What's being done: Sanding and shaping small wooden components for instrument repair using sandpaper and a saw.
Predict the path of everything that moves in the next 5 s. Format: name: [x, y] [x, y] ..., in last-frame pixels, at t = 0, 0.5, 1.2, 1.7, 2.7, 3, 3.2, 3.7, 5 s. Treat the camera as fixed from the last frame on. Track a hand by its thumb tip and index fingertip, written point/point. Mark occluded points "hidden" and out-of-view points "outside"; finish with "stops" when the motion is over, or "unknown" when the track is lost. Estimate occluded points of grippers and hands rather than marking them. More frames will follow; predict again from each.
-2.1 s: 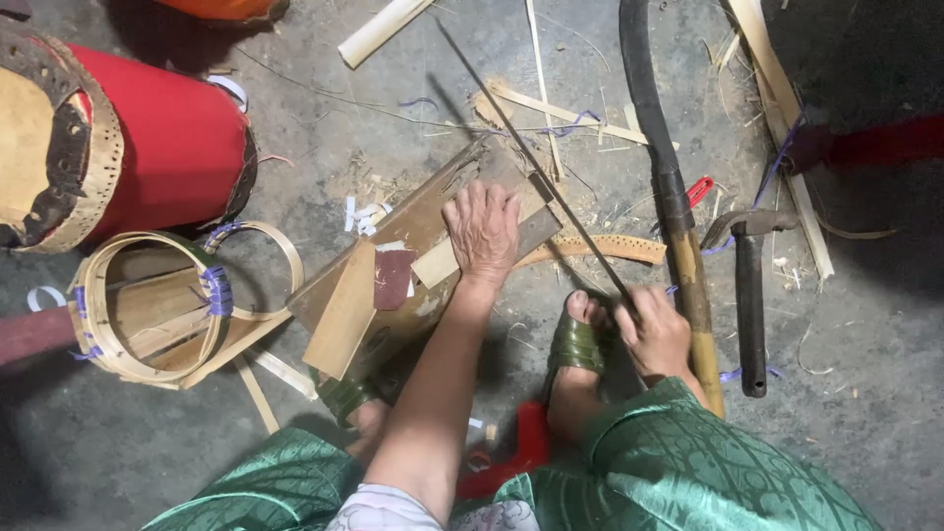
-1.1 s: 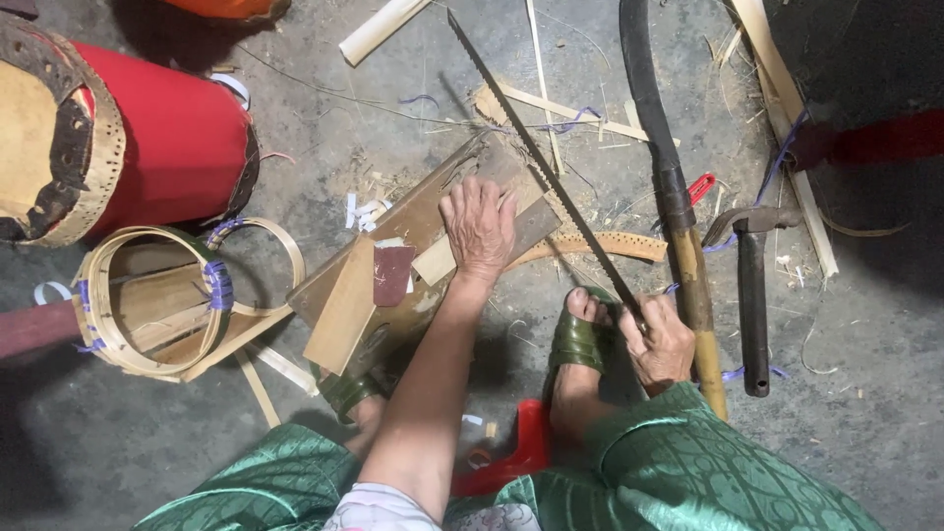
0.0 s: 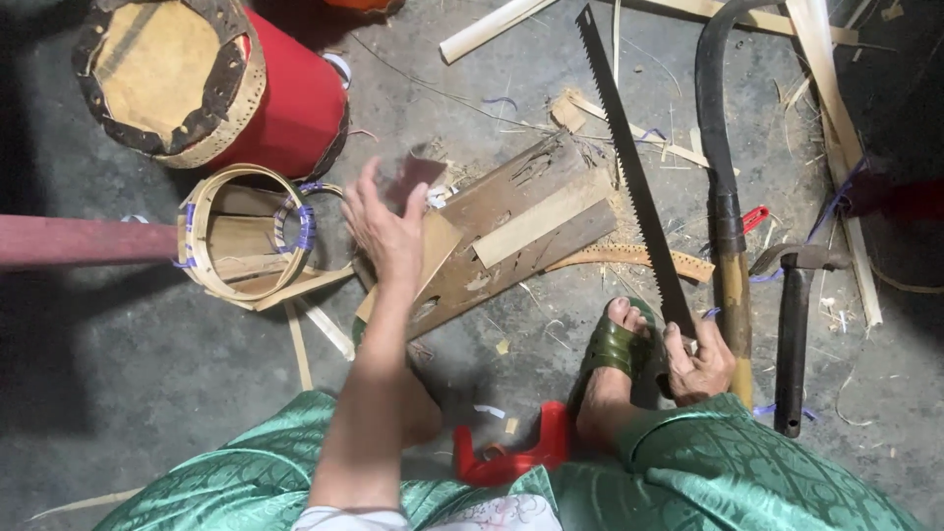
hand saw with black handle: [639, 195] [653, 210] [628, 214] [624, 212] [608, 191] [593, 165] [609, 160] [609, 196] [613, 193]
dark red sandpaper piece: [417, 177] [411, 119] stops
wide bamboo slat: [419, 263] [435, 266] [541, 220] [541, 224] [543, 219] stops
left hand: [425, 189]/[377, 159] [470, 259]/[433, 224] [572, 230]/[556, 186] [582, 182]/[564, 182] [581, 177]/[568, 185] [585, 172]/[572, 181] stops
right hand: [677, 325]/[682, 317] [678, 331]/[684, 328] [669, 327]/[671, 330] [675, 325]/[676, 327] [670, 304]/[671, 293] [663, 285]/[666, 281] [672, 279]/[671, 275] [676, 317]/[680, 307] [681, 314]/[683, 300]

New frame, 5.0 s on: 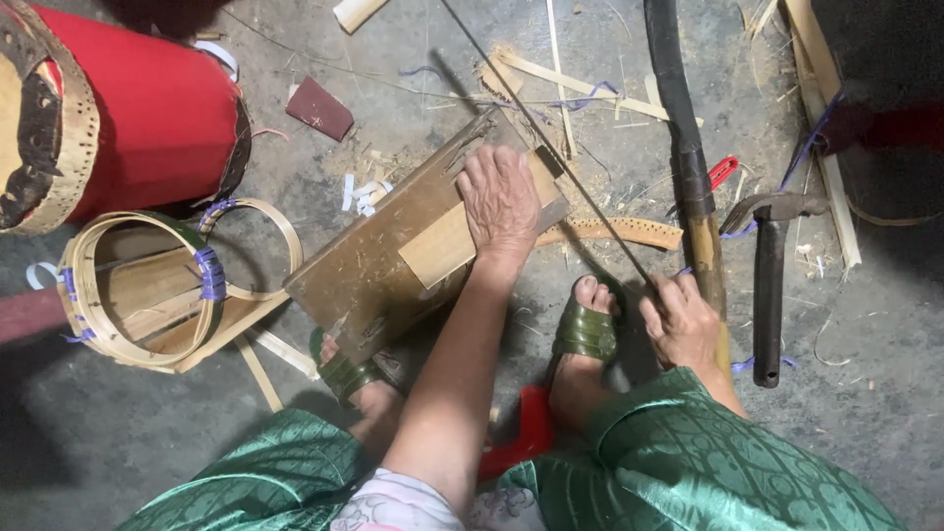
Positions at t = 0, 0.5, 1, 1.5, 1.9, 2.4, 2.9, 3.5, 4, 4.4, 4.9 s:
hand saw with black handle: [563, 167] [549, 147] [542, 142] [573, 141] [626, 151] [594, 155] [595, 157] [593, 144] stops
curved billhook with bamboo handle: [690, 173] [690, 173] [690, 173] [690, 173] [690, 173] [690, 173] [690, 173] [690, 173] [679, 153] [675, 204] [583, 276]
wide bamboo slat: [478, 223] [477, 223] [473, 225] [477, 225] [474, 228] [474, 224] [472, 231] [458, 243] [442, 280] [466, 296] [477, 267]
left hand: [523, 155]/[511, 168] [524, 156]/[512, 168] [521, 159]/[510, 172] [521, 163]/[510, 176] [519, 161]/[508, 171] [512, 204]/[486, 161] [489, 247]/[465, 214] [495, 268]/[439, 226] [450, 284]/[426, 272] [476, 297]/[458, 261] [454, 256]/[489, 210]
right hand: [647, 295]/[649, 280] [630, 273]/[632, 266] [627, 270]/[628, 263] [634, 267]/[633, 252] [653, 283]/[665, 269] [591, 288]/[630, 251] [607, 300]/[639, 265] [606, 271]/[637, 239] [666, 169]/[694, 151] [661, 242]/[679, 231] [594, 333]/[601, 318]

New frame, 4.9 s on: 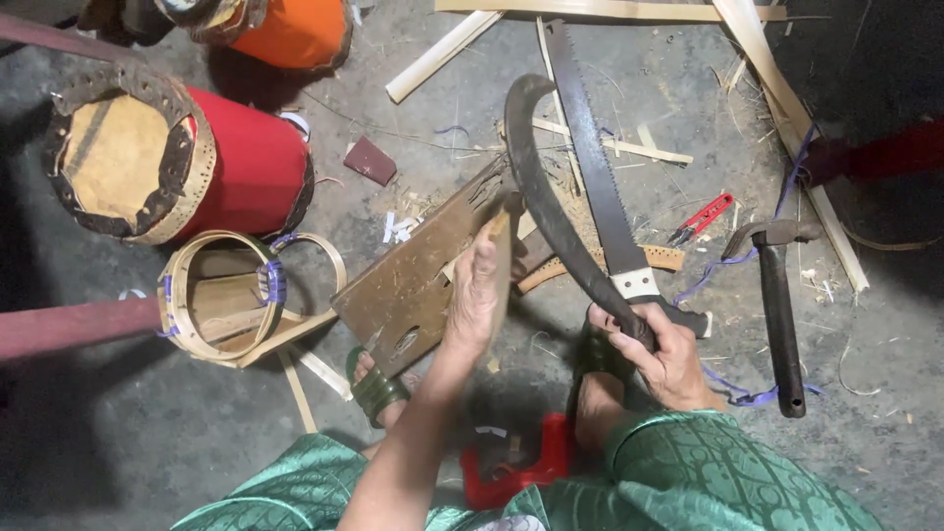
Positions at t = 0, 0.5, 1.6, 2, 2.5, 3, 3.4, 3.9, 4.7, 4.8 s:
curved billhook with bamboo handle: [593, 280] [577, 294] [575, 294] [579, 287] [579, 289] [585, 287] [579, 290] stops
wide bamboo slat: [499, 265] [528, 205] [535, 206] [527, 214] [542, 203] [530, 224] [539, 194] [532, 207] [534, 201] [531, 197]
left hand: [479, 249]/[509, 224] [535, 190]/[541, 168] [543, 204]/[559, 176] [507, 212]/[530, 205] [545, 189]/[574, 205] [534, 251]/[551, 256] [537, 198]/[559, 192] [526, 225]/[538, 184] [527, 202]/[539, 215] [519, 213]/[535, 182]
right hand: [607, 333]/[613, 321] [613, 348]/[619, 334] [608, 348]/[615, 334] [617, 345]/[621, 333] [617, 347]/[622, 334] [626, 349]/[628, 338] [623, 351]/[624, 341] stops

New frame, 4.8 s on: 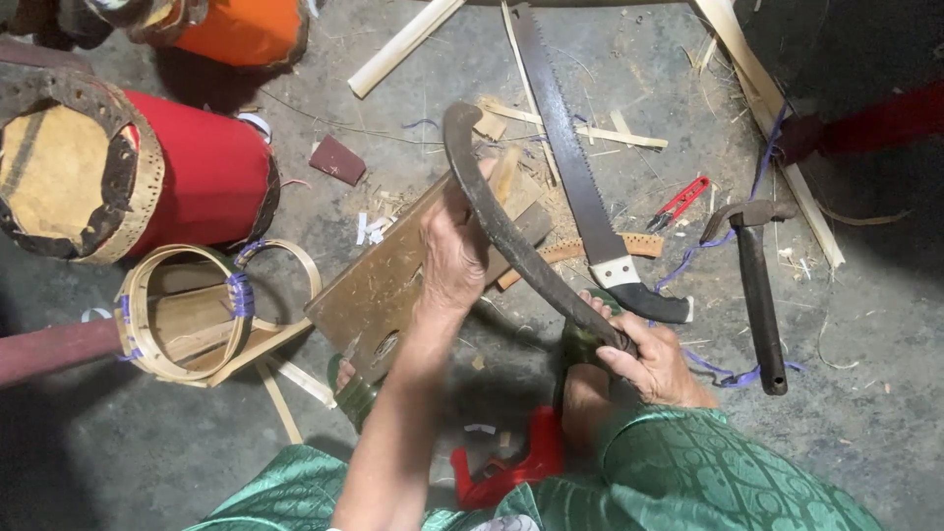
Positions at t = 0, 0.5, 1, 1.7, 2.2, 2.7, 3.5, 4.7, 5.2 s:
curved billhook with bamboo handle: [553, 289] [553, 290] [552, 287] [574, 273] [560, 283] [569, 279] [575, 257] [595, 273] [609, 261]
wide bamboo slat: [497, 196] [496, 203] [497, 216] [507, 283] [507, 254] [516, 254] [506, 277] [432, 250] [442, 251]
left hand: [484, 215]/[502, 180] [481, 227]/[504, 177] [483, 244]/[507, 234] [507, 284]/[522, 301] [466, 209]/[477, 201] [507, 250]/[527, 278] [487, 264]/[530, 241] [369, 247]/[387, 249] [444, 273]/[409, 287]
right hand: [597, 346]/[600, 334] [598, 346]/[601, 335] [598, 344]/[601, 332] [609, 337]/[614, 324] [602, 340]/[605, 330] [611, 340]/[615, 328] [614, 323]/[619, 315] [600, 330]/[610, 320] [605, 318]/[603, 321]

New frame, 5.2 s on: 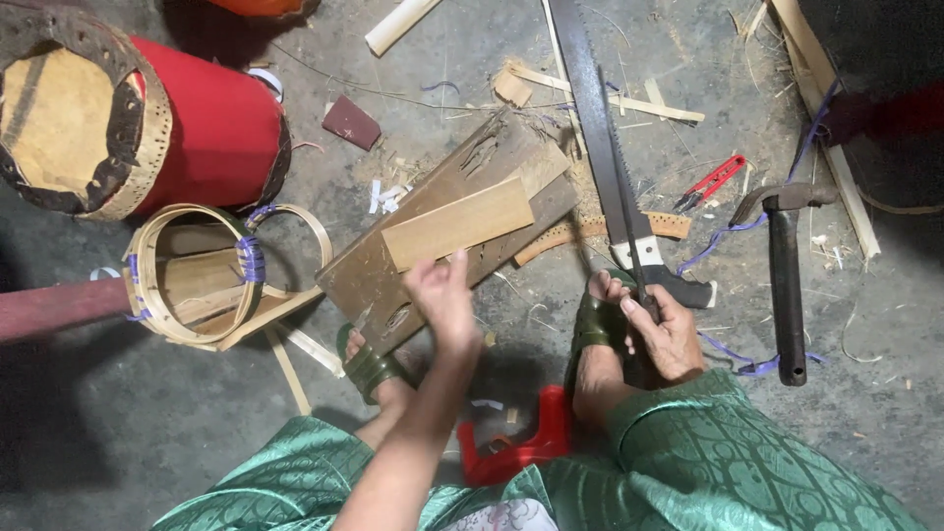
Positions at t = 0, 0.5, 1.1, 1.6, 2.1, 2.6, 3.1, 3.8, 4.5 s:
curved billhook with bamboo handle: [631, 243] [626, 243] [605, 244] [580, 263] [572, 264] [593, 249] [579, 248] [624, 235] [619, 238]
wide bamboo slat: [457, 226] [456, 227] [465, 246] [481, 222] [504, 205] [500, 274] [485, 254] [401, 263] [394, 270]
narrow pale bamboo slat: [528, 176] [528, 176] [528, 176] [528, 176] [528, 176] [528, 176] [528, 176] [528, 176] [502, 214]
left hand: [459, 248]/[421, 262] [510, 233]/[500, 197] [500, 226]/[506, 227] [488, 216]/[507, 168] [524, 192]/[527, 160] [537, 259]/[555, 246] [513, 237]/[530, 230] [425, 253]/[393, 205] [498, 236]/[482, 206]
right hand: [623, 302]/[620, 305] [638, 301]/[635, 276] [634, 301]/[624, 274] [629, 319]/[619, 290] [630, 321]/[618, 292] [641, 305]/[635, 275] [635, 309]/[625, 278] [650, 294]/[646, 264] [650, 296]/[646, 266]

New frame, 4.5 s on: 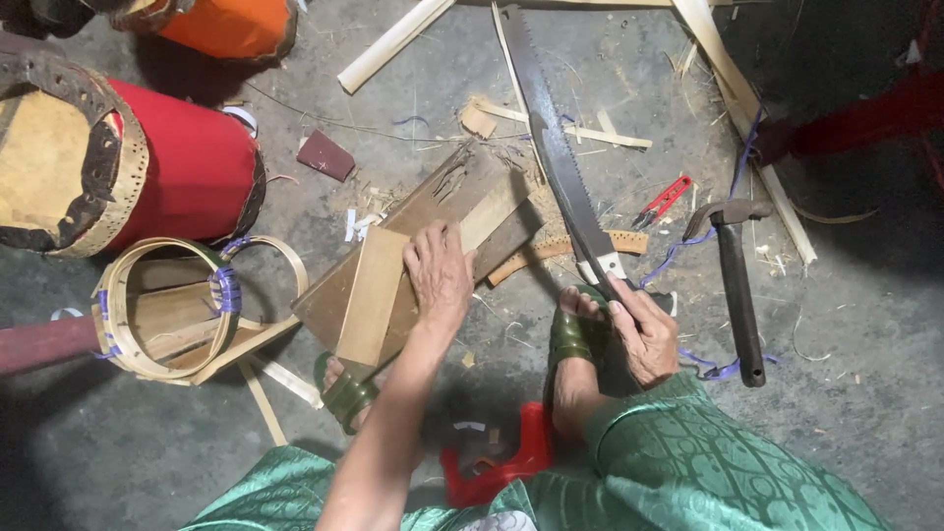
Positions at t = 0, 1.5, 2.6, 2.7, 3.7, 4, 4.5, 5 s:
curved billhook with bamboo handle: [584, 252] [671, 246] [671, 246] [671, 246] [671, 246] [671, 246] [671, 246] [671, 263]
narrow pale bamboo slat: [472, 227] [428, 269] [410, 248] [414, 246] [420, 272] [433, 320] [388, 486] outside
left hand: [473, 256]/[456, 228] [441, 263]/[436, 252] [434, 260]/[434, 248] [434, 260]/[434, 248] [432, 259]/[431, 246] [440, 271]/[436, 259] [392, 311]/[398, 300] [340, 384]/[319, 365]
right hand: [616, 305]/[611, 277] [610, 270]/[620, 253] [555, 239]/[565, 234] [552, 237]/[560, 237] [597, 300]/[613, 261] [603, 298]/[623, 261] [608, 312]/[623, 274] [678, 295]/[686, 278]

